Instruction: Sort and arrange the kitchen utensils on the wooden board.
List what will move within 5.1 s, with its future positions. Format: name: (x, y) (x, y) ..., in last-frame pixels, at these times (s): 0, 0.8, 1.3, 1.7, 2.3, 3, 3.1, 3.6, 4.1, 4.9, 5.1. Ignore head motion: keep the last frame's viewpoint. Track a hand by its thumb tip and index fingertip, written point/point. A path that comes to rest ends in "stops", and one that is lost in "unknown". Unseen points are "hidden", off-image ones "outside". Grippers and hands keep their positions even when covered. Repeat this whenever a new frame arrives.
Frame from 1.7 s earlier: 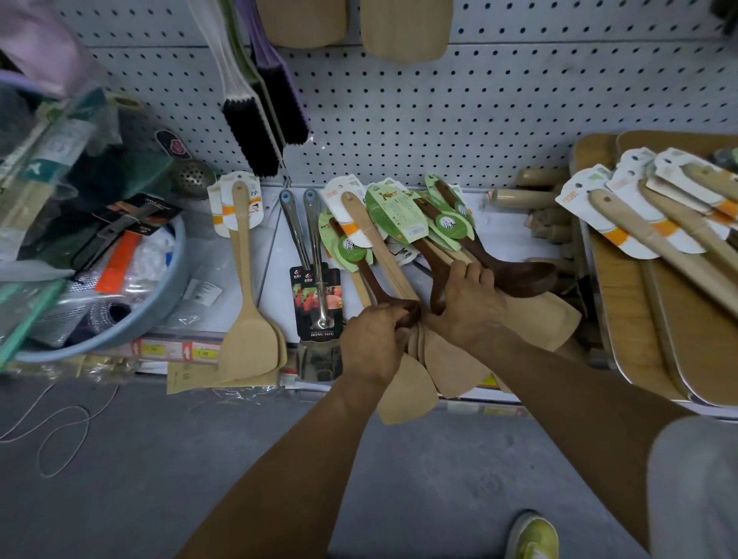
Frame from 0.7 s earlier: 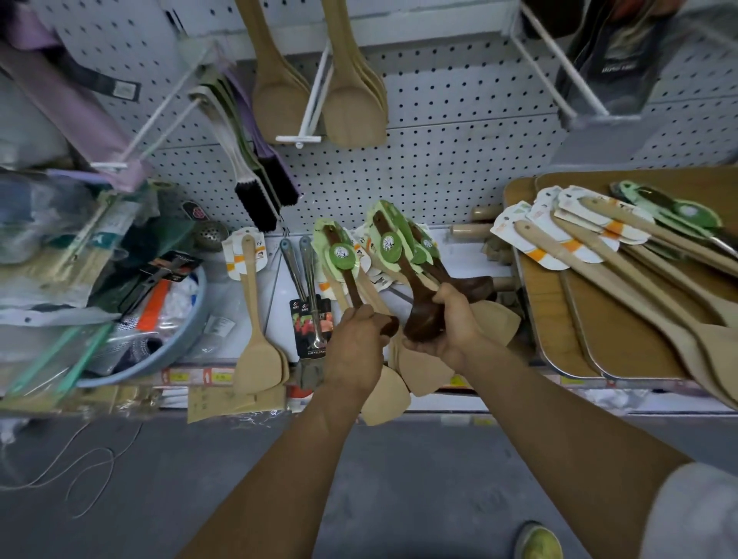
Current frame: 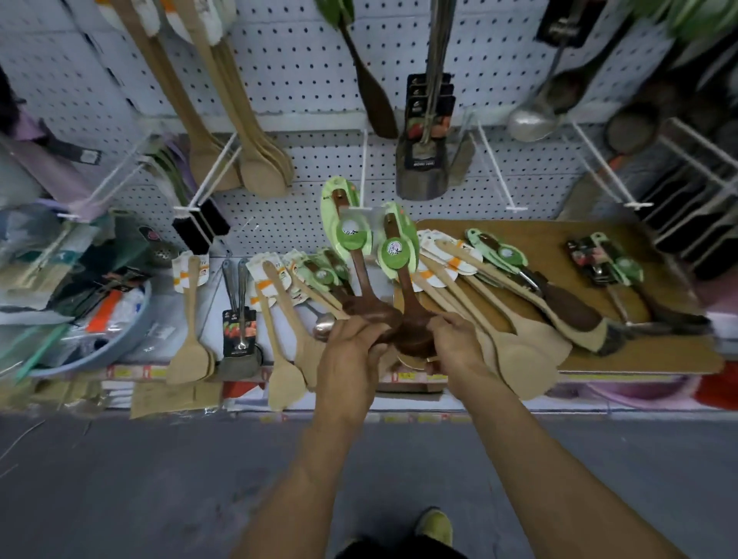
dark wooden ladle with green label: (361, 271) (637, 274) (662, 267) (646, 272) (631, 274) (608, 286) stops
dark wooden ladle with green label: (406, 286) (649, 298) (654, 285) (641, 289) stops
bunch of light wooden spatulas: (484, 326) (484, 326) (484, 326) (484, 326) (484, 326) (484, 326) (484, 326) (484, 326) (484, 326) (453, 332) (451, 333)
left hand: (381, 342)/(391, 325) (672, 337)/(683, 324) (698, 311)/(700, 307) (681, 313)/(686, 304) (655, 340)/(651, 330) (606, 331)/(599, 321) (603, 334)/(596, 325) (600, 341)/(600, 326) (606, 322)/(597, 317) (480, 335)/(476, 332) (470, 331)/(474, 329)
right hand: (431, 324)/(422, 318) (709, 333)/(695, 333) (713, 293)/(703, 297) (707, 301)/(689, 299) (675, 314)/(662, 309) (657, 322)/(643, 318) (656, 324)/(641, 319) (657, 326)/(629, 315) (612, 303)/(599, 302) (479, 321)/(476, 320) (467, 325)/(468, 325)

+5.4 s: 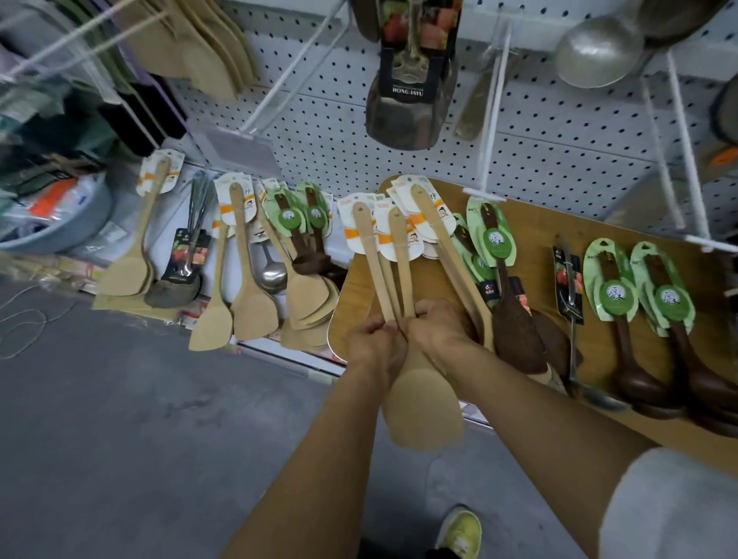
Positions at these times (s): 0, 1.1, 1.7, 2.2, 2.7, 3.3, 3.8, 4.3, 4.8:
bunch of light wooden spatulas: (401, 323) (201, 275) (103, 236) (115, 229) (99, 224) stops
light wooden spatula: (218, 286) (218, 286) (218, 286) (218, 286) (218, 286) (218, 286) (221, 277) (227, 278) (207, 260)
stack of light wooden spatulas: (246, 265) (246, 265) (246, 265) (246, 265) (246, 265) (246, 265) (246, 265) (241, 265) (217, 246)
left hand: (393, 325)/(397, 321) (173, 277)/(173, 272) (80, 246)/(92, 246) (108, 235)/(109, 230) (101, 239)/(102, 237) (155, 267)/(162, 258) (219, 276)/(224, 269) (216, 278)/(223, 264) (191, 265)/(195, 247)
right hand: (401, 321)/(398, 323) (212, 260)/(208, 265) (111, 227)/(101, 230) (120, 228)/(115, 224) (111, 232)/(112, 221) (174, 275)/(158, 266) (242, 271)/(245, 269) (242, 273)/(235, 275) (207, 253)/(211, 261)

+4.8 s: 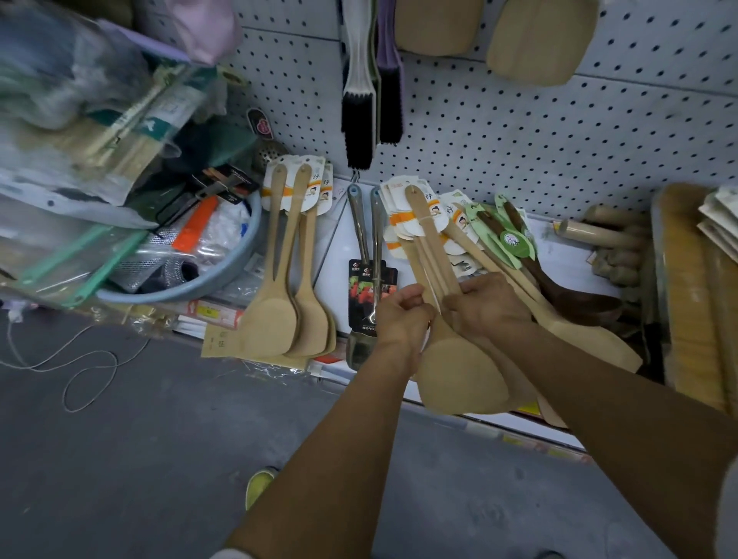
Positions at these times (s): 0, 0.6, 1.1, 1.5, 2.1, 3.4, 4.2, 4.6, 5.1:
light wooden spatula: (430, 305) (366, 300) (273, 272) (259, 274) (254, 285) stops
stack of light wooden spatulas: (452, 288) (398, 282) (305, 265) (282, 263) (275, 262) stops
small steel ladle: (507, 315) (507, 315) (507, 315) (507, 315) (507, 315) (507, 315) (513, 319) (522, 304) (647, 353)
dark wooden ladle with green label: (540, 277) (540, 277) (540, 277) (540, 277) (540, 277) (540, 277) (538, 276) (541, 268) (645, 277)
left hand: (431, 317)/(427, 290) (354, 316)/(366, 288) (251, 282)/(269, 262) (251, 288)/(265, 285) (327, 293)/(329, 266) (473, 322)/(468, 297) (524, 331)/(510, 330) (539, 314)/(523, 300) (686, 386)/(661, 368)
right hand: (445, 299)/(450, 309) (384, 284)/(384, 293) (289, 262)/(290, 265) (282, 280)/(278, 273) (363, 285)/(361, 273) (496, 331)/(484, 312) (603, 322)/(589, 305) (598, 322)/(589, 307) (725, 350)/(712, 332)

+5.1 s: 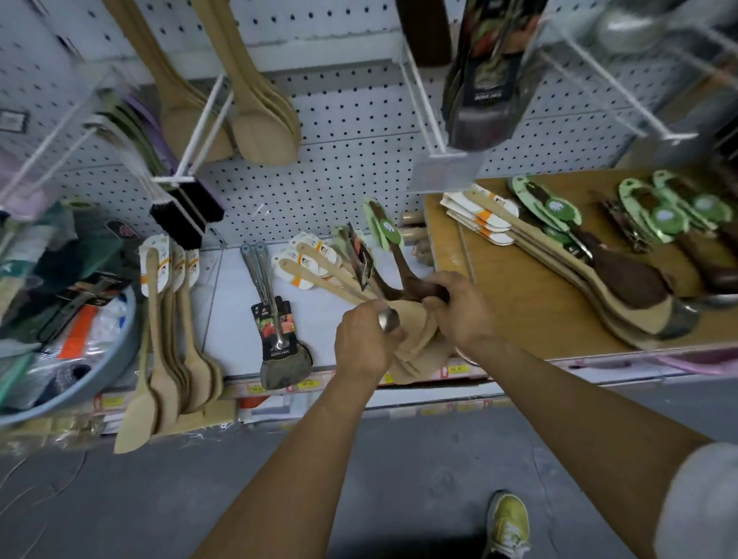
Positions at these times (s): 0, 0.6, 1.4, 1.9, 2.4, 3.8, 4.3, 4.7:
small steel ladle: (385, 316) (632, 269) (697, 260) (690, 258) hidden (705, 289) stops
dark wooden ladle with green label: (401, 263) (613, 225) (730, 227) (728, 229) stops
long light wooden spatula: (571, 263) (571, 263) (571, 263) (571, 263) (571, 263) (515, 271) (499, 270) (475, 267)
dark wooden spatula with green label: (592, 244) (592, 244) (592, 244) (592, 244) (592, 244) (568, 257) (562, 244) (527, 241)
left hand: (407, 328)/(394, 322) (640, 280)/(645, 266) outside outside (637, 272)/(640, 255) (532, 288)/(516, 282) (512, 278)/(501, 272) (484, 282)/(477, 274)
right hand: (432, 297)/(427, 288) (667, 265)/(661, 250) outside outside (676, 247)/(666, 248) (569, 277)/(567, 273) (560, 258)/(564, 256) (534, 258)/(527, 253)

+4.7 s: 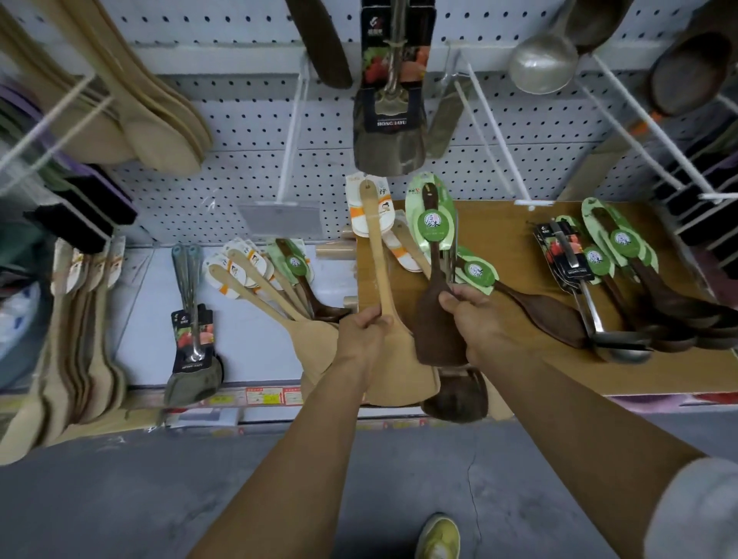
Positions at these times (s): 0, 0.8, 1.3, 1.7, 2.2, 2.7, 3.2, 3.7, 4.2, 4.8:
long light wooden spatula: (385, 297) (137, 348) (76, 352) (84, 371) (40, 347) stops
dark wooden spatula with green label: (437, 277) (169, 323) (88, 328) (118, 342) (107, 341) (147, 339) (220, 329) (234, 330) (239, 327) (247, 327)
left hand: (387, 317)/(385, 306) (116, 375)/(119, 373) (40, 386)/(51, 378) (55, 391)/(68, 383) (15, 376)/(31, 369) (56, 360)/(50, 346) (218, 369)/(223, 355) (242, 368)/(242, 353) (246, 364)/(247, 348) (255, 355)/(260, 343)
right hand: (441, 296)/(436, 289) (183, 342)/(178, 334) (104, 348)/(88, 340) (124, 360)/(131, 349) (116, 359)/(115, 352) (152, 360)/(151, 349) (243, 335)/(242, 333) (285, 326)/(298, 304) (288, 313)/(299, 304) (276, 319)/(286, 321)

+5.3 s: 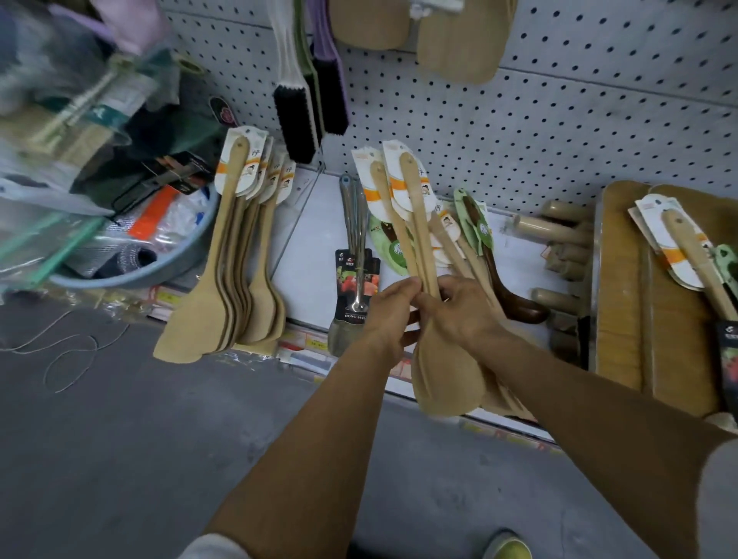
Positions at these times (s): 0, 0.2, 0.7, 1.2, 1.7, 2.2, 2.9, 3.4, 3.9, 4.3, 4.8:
bunch of light wooden spatulas: (430, 288) (378, 280) (228, 250) (260, 255) (278, 258) stops
bundle of pale wooden spatulas: (475, 288) (475, 288) (475, 288) (475, 288) (475, 288) (475, 288) (475, 288) (475, 288) (490, 312) (493, 318) (489, 318)
left hand: (416, 282)/(428, 282) (360, 268)/(378, 277) (215, 258)/(231, 251) (257, 252)/(258, 258) (269, 271)/(274, 254) (286, 266)/(275, 236) (470, 347)/(474, 338) (478, 367)/(472, 354) (494, 337)/(485, 332) (492, 325)/(496, 341) (500, 335)/(508, 338)
right hand: (413, 291)/(414, 297) (359, 271)/(364, 290) (227, 245)/(226, 256) (272, 256)/(264, 259) (293, 271)/(287, 263) (317, 271)/(319, 259) (494, 306)/(483, 297) (535, 326)/(529, 306) (516, 319)/(516, 323) (508, 319)/(507, 336) (494, 313)/(497, 325)

